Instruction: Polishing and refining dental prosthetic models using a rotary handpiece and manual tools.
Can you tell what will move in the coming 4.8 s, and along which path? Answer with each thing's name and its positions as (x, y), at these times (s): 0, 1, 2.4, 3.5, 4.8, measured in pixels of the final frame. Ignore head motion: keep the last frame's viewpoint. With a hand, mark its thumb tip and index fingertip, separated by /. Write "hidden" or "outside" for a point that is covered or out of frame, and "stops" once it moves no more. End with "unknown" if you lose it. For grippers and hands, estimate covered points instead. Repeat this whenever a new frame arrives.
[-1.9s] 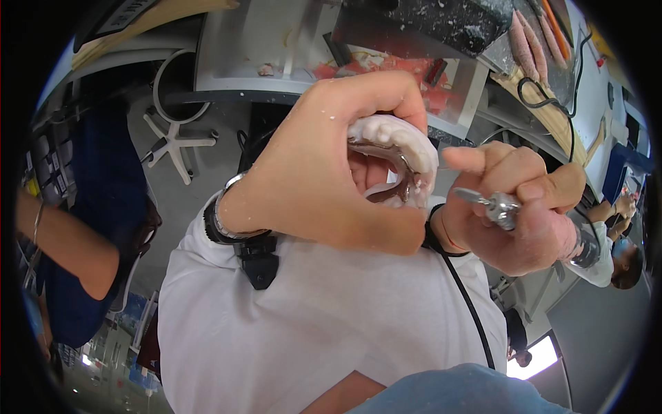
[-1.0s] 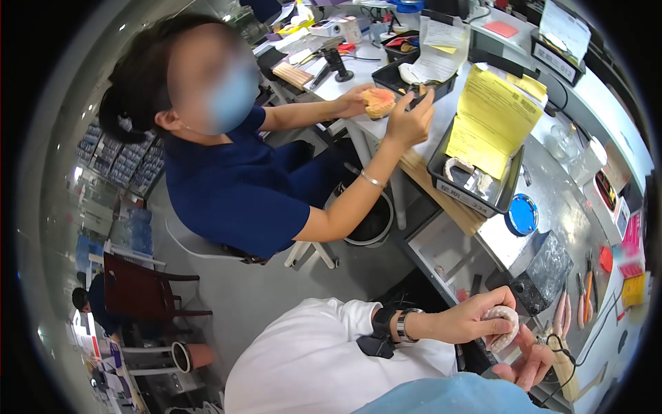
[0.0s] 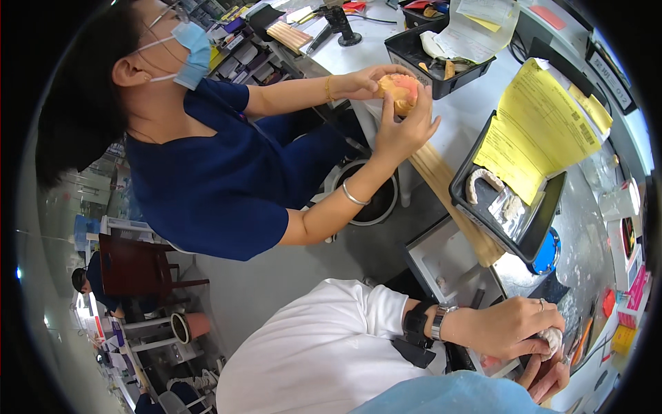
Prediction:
left hand: (539, 354)/(556, 329) (544, 352)/(553, 325) (541, 352)/(559, 339) (540, 354)/(552, 348) (541, 353)/(554, 345)
right hand: (538, 361)/(557, 365) (538, 359)/(546, 362) (538, 371)/(547, 374) stops

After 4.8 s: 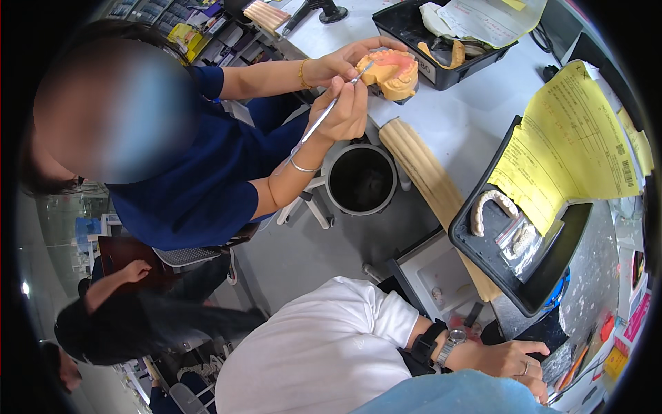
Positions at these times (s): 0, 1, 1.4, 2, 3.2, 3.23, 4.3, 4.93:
left hand: (523, 401)/(538, 394) (522, 398)/(536, 393) (523, 398)/(537, 395) (523, 400)/(537, 394) (523, 390)/(541, 386) stops
right hand: (521, 404)/(531, 406) (515, 406)/(533, 409) (522, 406)/(536, 406) outside/(535, 409) (517, 397)/(532, 405) (516, 396)/(531, 404) (526, 390)/(533, 393) (527, 393)/(535, 394)

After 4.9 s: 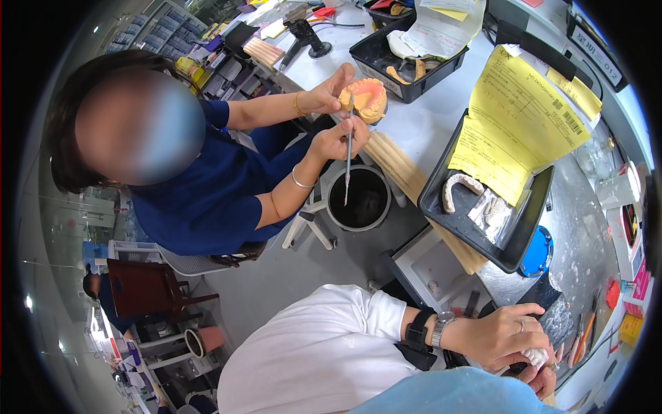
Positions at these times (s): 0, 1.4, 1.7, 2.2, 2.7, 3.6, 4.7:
white dental cast with metal framework: (535, 357) (535, 359) (534, 359) (535, 360) (535, 359) (534, 359) (543, 338)
yellow dental model with pink wax: (364, 99) (364, 99) (364, 99) (364, 99) (364, 99) (364, 99) (413, 39)
left hand: (525, 360)/(546, 343) (524, 357)/(546, 346) (526, 358)/(544, 346) (526, 355)/(546, 347) (526, 357)/(546, 347) (526, 355)/(545, 344) (405, 40)/(388, 16)
right hand: (538, 371)/(547, 372) (530, 361)/(544, 366) (530, 363)/(544, 366) (532, 368)/(546, 369) (533, 371)/(547, 371) (536, 375)/(547, 372) (552, 351)/(564, 343)

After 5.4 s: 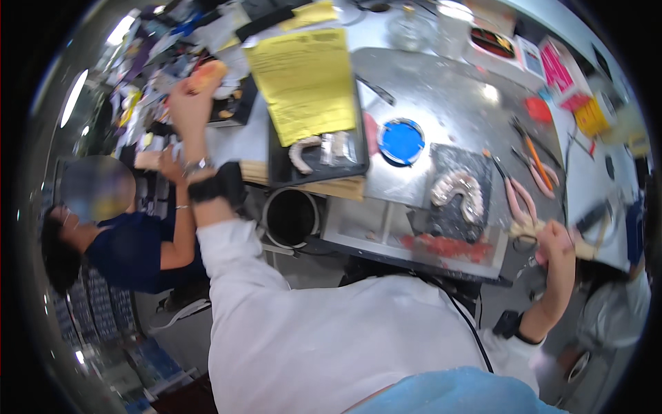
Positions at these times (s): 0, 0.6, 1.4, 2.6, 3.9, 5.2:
white dental cast with metal framework: (458, 194) (458, 194) (488, 171) (487, 141) stops
pink rotary handpiece: (544, 246) (558, 184) (559, 198) stops
yellow dental model with pink wax: (206, 78) (406, 224) (448, 213) (466, 198) stops
left hand: (222, 77)/(198, 81) (414, 242)/(391, 186) (457, 228)/(428, 184) (467, 244)/(449, 177) (499, 285)/(498, 288) (533, 331)/(526, 335)
right hand: (542, 230)/(542, 239) (547, 195)/(557, 218) (483, 182)/(488, 148) (524, 278)/(523, 282) (515, 282)/(500, 286) (576, 334)/(574, 323)

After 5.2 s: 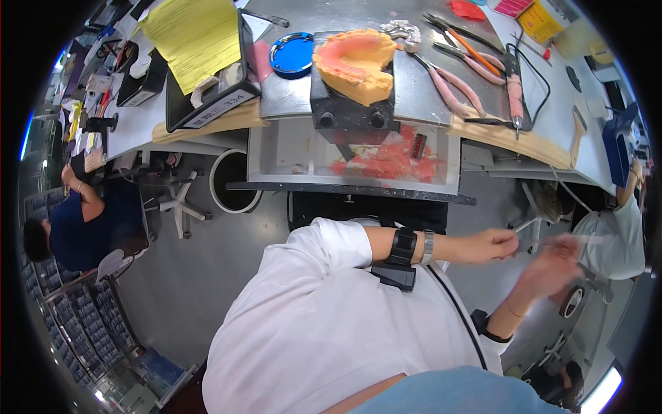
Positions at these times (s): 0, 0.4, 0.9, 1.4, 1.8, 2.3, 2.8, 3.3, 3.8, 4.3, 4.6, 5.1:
yellow dental model with pink wax: (356, 65) (356, 65) (356, 65) (356, 65) (356, 65) (356, 65) (371, 62) (376, 63) (377, 62) (370, 62) (360, 64) (360, 64)
gray air nozzle with clear hose: hidden (532, 225) (516, 244) (521, 263) (510, 250) hidden hidden hidden hidden hidden hidden hidden
small bent wire clasp: (327, 115) (327, 115) (327, 115) (327, 115) (327, 115) (327, 115) (377, 82) (384, 88) (386, 92) (372, 153) (362, 191) (376, 202)
left hand: (516, 256)/(510, 262) (535, 216)/(512, 246) (520, 222)/(505, 256) (477, 280)/(467, 276) (459, 256)/(444, 259) (340, 92)/(343, 46) (357, 102)/(364, 69) (365, 96)/(361, 69) (366, 96)/(361, 68) (353, 103)/(357, 76) (360, 197)/(358, 173) (375, 206)/(382, 205)
right hand: (572, 260)/(567, 246) (466, 247)/(471, 239) (519, 248)/(513, 233) (557, 287)/(546, 235) (547, 263)/(524, 221) (436, 239)/(443, 249) (407, 97)/(381, 60) (423, 93)/(395, 74) (408, 98)/(392, 82) (399, 93)/(395, 78) (394, 180)/(382, 172) (434, 168)/(434, 161)

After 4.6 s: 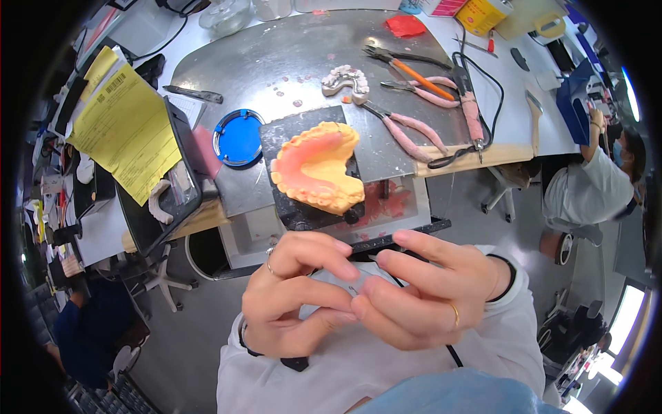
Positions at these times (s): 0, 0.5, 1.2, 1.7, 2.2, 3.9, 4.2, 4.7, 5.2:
yellow dental model with pink wax: (317, 167) (317, 167) (317, 167) (317, 167) (317, 167) (317, 167) (317, 167) (321, 170) (335, 177)
pink-handled pliers: (402, 128) (402, 128) (425, 133) (411, 280) (421, 299) (430, 295) (418, 306) (426, 137) (389, 135)
small bent wire clasp: (353, 293) (353, 275) (379, 251) (397, 243) (410, 261) (429, 254) (399, 281) (336, 174) (370, 216)
left hand: (357, 313)/(351, 302) (368, 303)/(373, 297) (371, 309)/(371, 296) (379, 307)/(381, 295) (382, 332)/(379, 319) (380, 338)/(382, 326) (373, 348)/(365, 337) (323, 209)/(321, 183) (329, 222)/(327, 179)
right hand: (381, 289)/(371, 297) (411, 251)/(409, 243) (409, 119)/(419, 113) (429, 282)/(424, 294) (427, 311)/(428, 307) (417, 307)/(428, 301) (427, 314)/(432, 312) (420, 142)/(431, 145) (413, 142)/(422, 125)

